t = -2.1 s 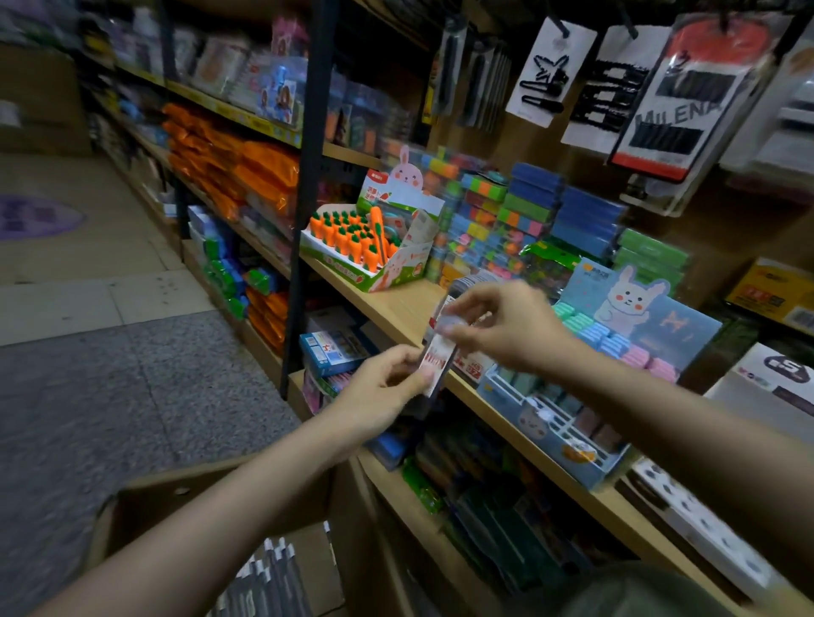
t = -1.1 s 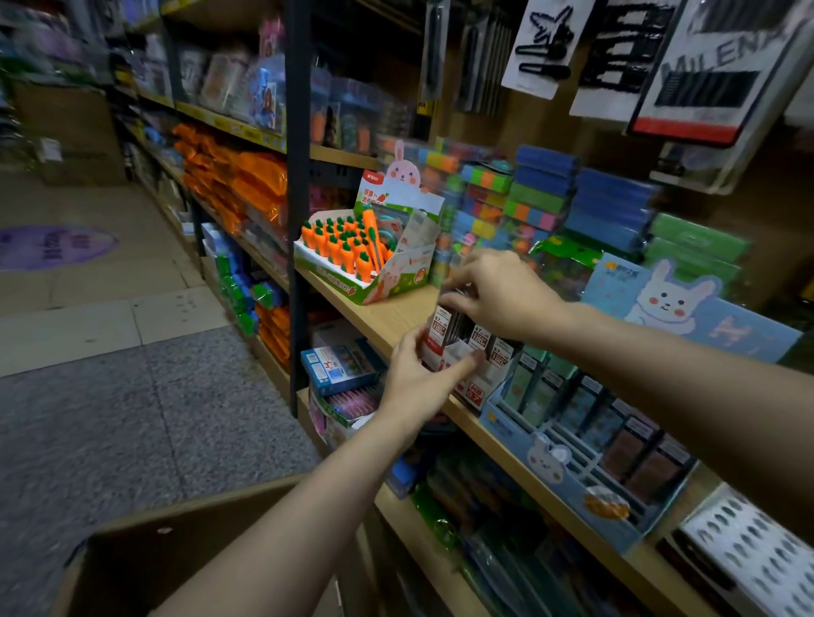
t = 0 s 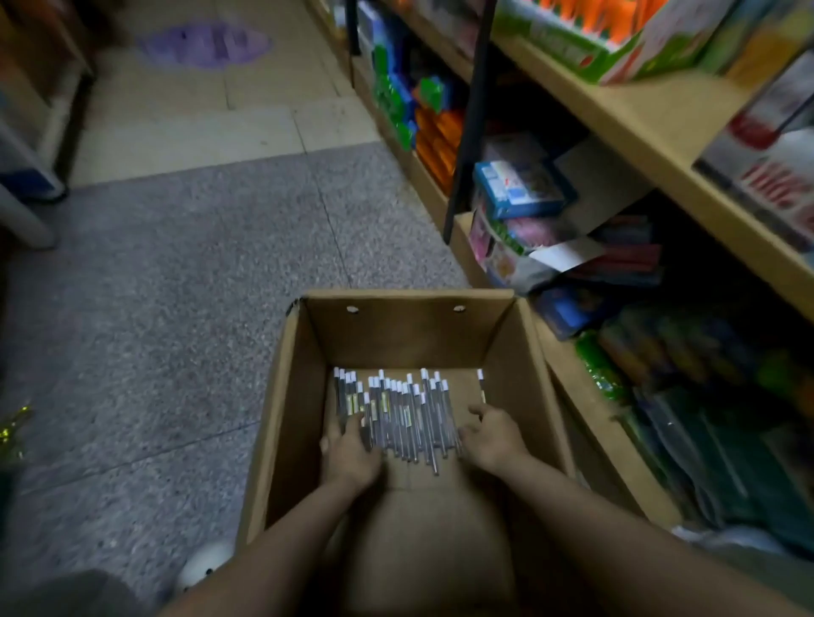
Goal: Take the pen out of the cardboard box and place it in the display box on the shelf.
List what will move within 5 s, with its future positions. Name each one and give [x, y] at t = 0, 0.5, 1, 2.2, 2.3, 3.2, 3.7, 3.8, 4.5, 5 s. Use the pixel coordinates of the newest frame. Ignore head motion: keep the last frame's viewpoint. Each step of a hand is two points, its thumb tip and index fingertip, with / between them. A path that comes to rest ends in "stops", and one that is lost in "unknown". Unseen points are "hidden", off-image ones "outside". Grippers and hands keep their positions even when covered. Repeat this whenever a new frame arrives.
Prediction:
bunch of white-capped pens: [350, 401] [353, 396] [369, 395] [379, 402] [398, 401] outside outside outside [776, 334] outside
small bunch of white-capped pens: hidden [442, 400] [452, 397] [452, 403] [453, 399] outside outside outside hidden hidden
left hand: [380, 439]/[359, 409] [382, 426]/[357, 397] [384, 405]/[350, 389] [386, 402]/[383, 401] [404, 399]/[408, 397] outside outside outside outside outside
right hand: [462, 424]/[470, 407] [438, 423]/[455, 390] [441, 407]/[472, 389] [442, 390]/[440, 399] [443, 381]/[436, 394] outside outside outside outside unknown

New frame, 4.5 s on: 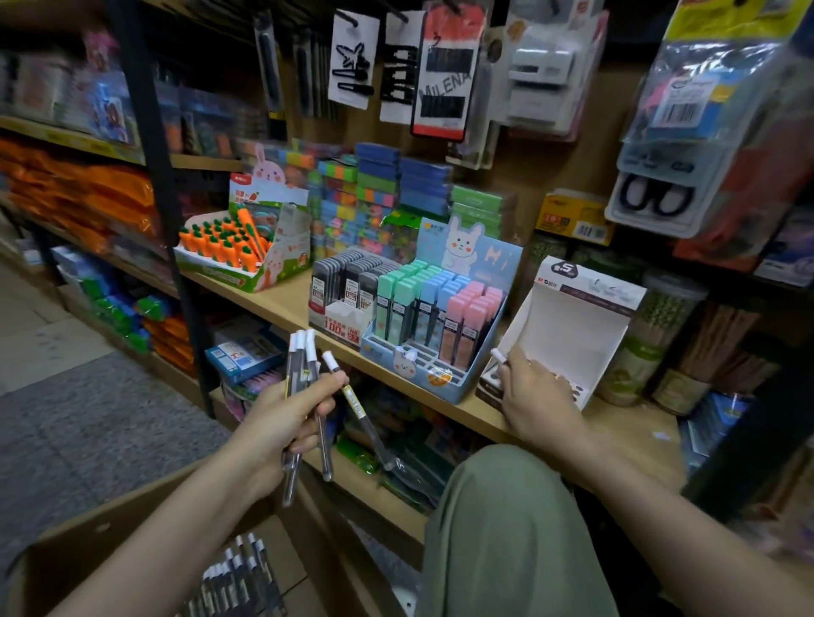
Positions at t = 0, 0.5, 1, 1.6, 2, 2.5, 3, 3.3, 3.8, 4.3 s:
bunch of white-capped pens: [305, 401] [410, 359] [431, 362] [422, 366] [426, 364] [427, 342] [452, 374] [466, 363] [456, 361] [448, 356]
white-capped pen: [501, 360] [554, 341] [528, 325] [511, 329] [508, 333] hidden hidden hidden hidden hidden
white-capped pen: hidden hidden hidden hidden hidden [479, 371] [530, 318] [521, 330] [515, 322] [510, 330]
left hand: [343, 375]/[346, 382] [444, 332]/[435, 347] [465, 338]/[459, 350] [455, 339]/[449, 349] [461, 340]/[455, 349] [469, 327]/[469, 339] [472, 371]/[481, 363] [485, 368]/[493, 368] [475, 368]/[482, 371] [475, 366]/[472, 360]
right hand: [501, 363]/[504, 372] [542, 299]/[533, 304] [524, 305]/[528, 317] [515, 302]/[520, 278] [514, 319]/[511, 290] [469, 351]/[466, 293] [525, 312]/[545, 266] [521, 320]/[538, 278] [515, 302]/[521, 283] [515, 314]/[515, 296]

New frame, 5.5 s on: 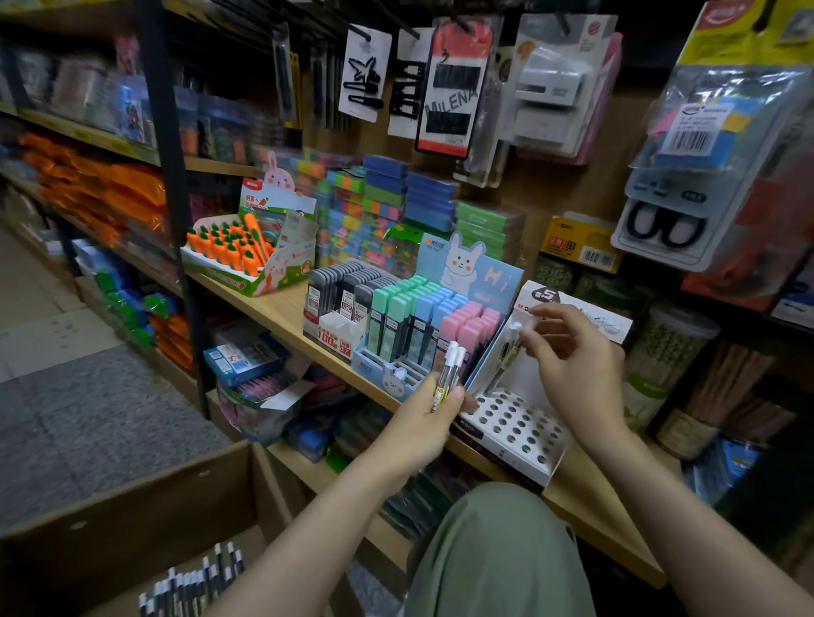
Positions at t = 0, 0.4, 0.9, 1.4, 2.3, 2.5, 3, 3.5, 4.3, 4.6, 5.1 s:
bunch of white-capped pens: [446, 379] [447, 385] [430, 404] [425, 407] [452, 395] [452, 395] [449, 390] [452, 397] [439, 369] [482, 390] [475, 404]
white-capped pen: hidden hidden hidden [450, 405] [505, 359] [502, 360] [497, 360] hidden hidden hidden hidden
left hand: [462, 381]/[469, 383] [461, 389]/[465, 389] [453, 379]/[468, 391] [451, 385]/[464, 398] [462, 399]/[471, 392] [463, 400]/[473, 397] [462, 401]/[475, 404] [474, 407]/[491, 408] [454, 378]/[466, 382] [482, 396]/[483, 418] [474, 409]/[469, 437]
right hand: [522, 330]/[528, 309] [499, 330]/[504, 311] [494, 346]/[490, 326] [464, 352]/[467, 337] [517, 341]/[524, 315] [511, 340]/[516, 314] [495, 342]/[496, 317] [488, 363]/[491, 330] [551, 325]/[573, 296] [548, 333]/[560, 308] [529, 335]/[536, 317]

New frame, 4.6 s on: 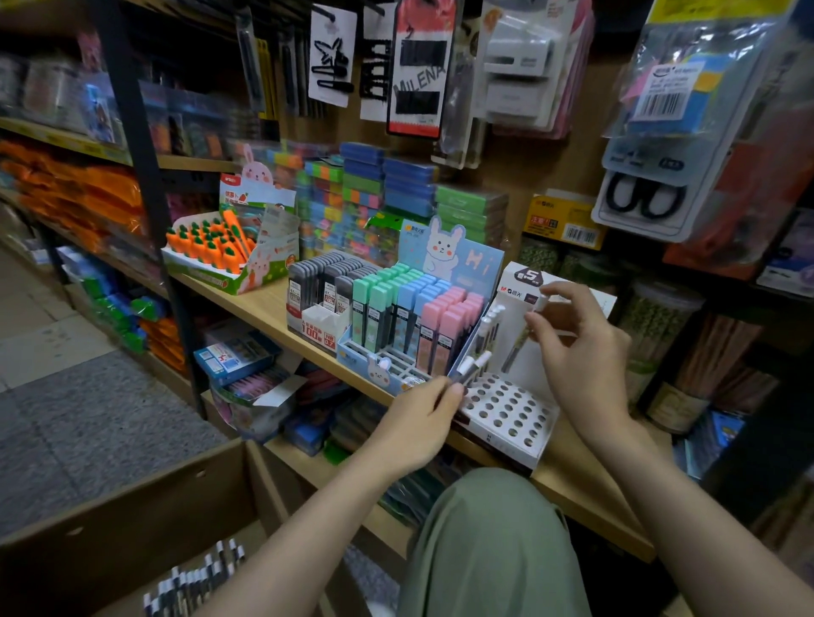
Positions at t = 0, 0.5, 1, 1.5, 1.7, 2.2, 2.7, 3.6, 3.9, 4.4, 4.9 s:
bunch of white-capped pens: [466, 375] [458, 390] [454, 392] [444, 386] [439, 384] hidden hidden hidden hidden hidden hidden
white-capped pen: [523, 336] [510, 341] [501, 346] hidden hidden hidden hidden hidden hidden hidden hidden
white-capped pen: hidden hidden hidden [462, 372] [460, 373] [507, 333] [506, 336] hidden hidden hidden hidden
white-capped pen: hidden hidden hidden hidden hidden [427, 377] [445, 376] [453, 350] [484, 337] [515, 330] [497, 341]
left hand: [464, 381]/[468, 404] [458, 395]/[453, 424] [457, 398]/[460, 416] [457, 373]/[480, 387] [455, 370]/[478, 382] [438, 378]/[455, 376] [450, 386]/[461, 370] [462, 373]/[448, 370] [496, 359]/[484, 354] [486, 436]/[485, 397] [468, 450]/[484, 398]
right hand: [529, 314]/[539, 287] [512, 317]/[518, 299] [509, 324]/[510, 310] [474, 346]/[474, 316] [470, 353]/[476, 317] [510, 308]/[525, 275] [507, 320]/[519, 294] [508, 322]/[512, 286] [486, 323]/[500, 290] [521, 320]/[533, 289] [500, 333]/[504, 311]

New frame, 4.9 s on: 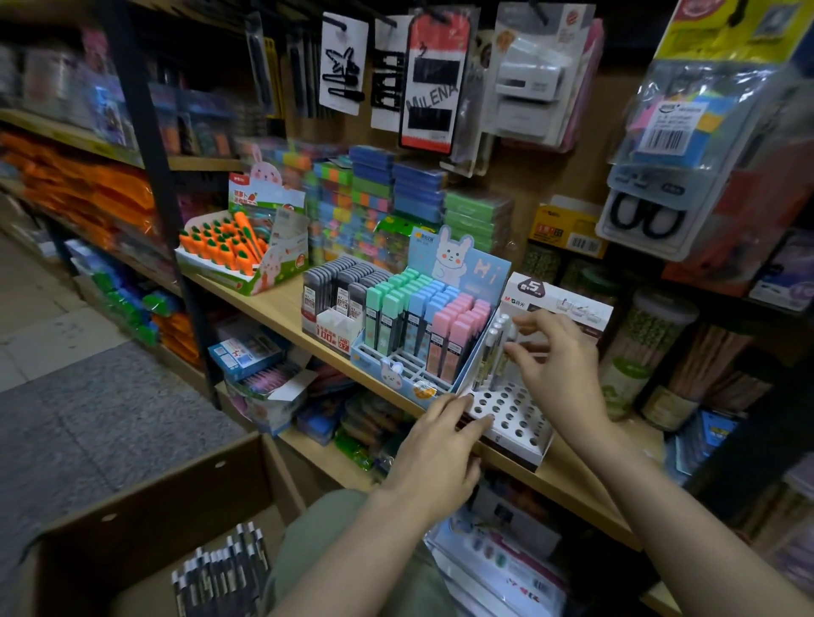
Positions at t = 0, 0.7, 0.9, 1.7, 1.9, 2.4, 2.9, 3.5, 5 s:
bunch of white-capped pens: hidden hidden hidden [182, 592] [184, 592] [188, 592] [190, 580] [176, 479] [430, 368]
small bunch of white-capped pens: hidden hidden hidden [251, 550] [254, 548] [253, 542] [264, 527] [241, 508] hidden
left hand: [477, 450]/[491, 402] [463, 402]/[465, 375] [329, 428]/[335, 421] [188, 613]/[168, 609] [206, 595]/[175, 595] [207, 597]/[179, 599] [191, 586]/[194, 586] [197, 460]/[209, 477] [448, 377]/[444, 387]
right hand: [507, 343]/[511, 323] [486, 342]/[485, 313] [341, 373]/[335, 372] [248, 584]/[261, 552] [250, 560]/[269, 534] [252, 556]/[260, 554] [267, 533]/[269, 538] [225, 490]/[214, 504] [517, 344]/[514, 329]

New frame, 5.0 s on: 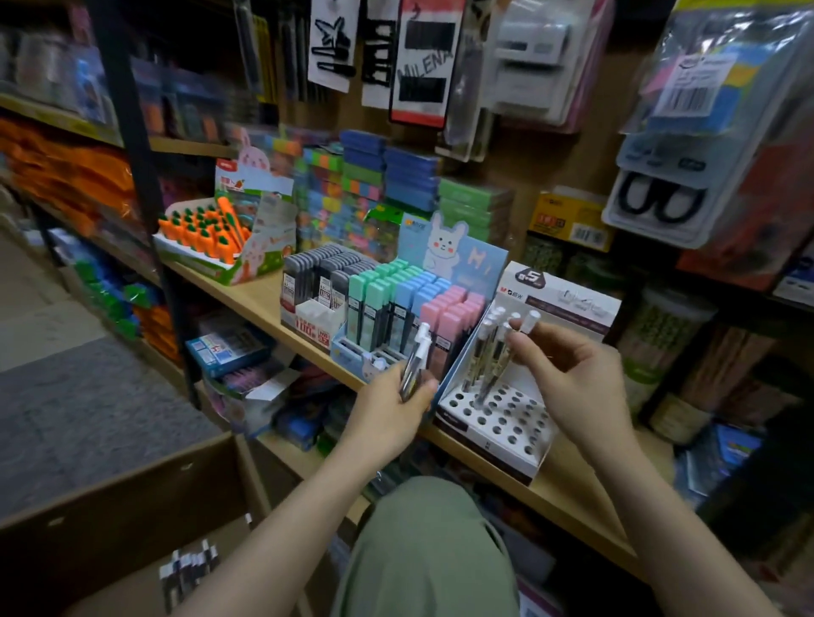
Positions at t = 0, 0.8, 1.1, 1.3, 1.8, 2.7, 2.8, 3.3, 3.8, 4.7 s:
bunch of white-capped pens: [415, 364] [422, 370] [420, 363] [377, 360] [389, 352] [435, 381] [432, 379] [434, 377] [405, 378] [406, 368]
white-capped pen: hidden hidden hidden [407, 411] [433, 390] [533, 349] [529, 345] [513, 354] hidden hidden
left hand: [435, 375]/[430, 386] [465, 404]/[432, 398] [447, 391]/[430, 392] [402, 358]/[412, 337] [443, 365]/[455, 366] [458, 396]/[433, 376] [461, 397]/[434, 374] [456, 400]/[432, 377] [420, 374]/[443, 378] [414, 382]/[425, 401]
right hand: [512, 337]/[509, 321] [490, 350]/[501, 324] [491, 354]/[502, 320] [497, 335]/[494, 317] [445, 339]/[443, 298] [547, 322]/[552, 305] [539, 315]/[546, 298] [523, 331]/[526, 310] [463, 338]/[462, 313] [524, 326]/[536, 295]

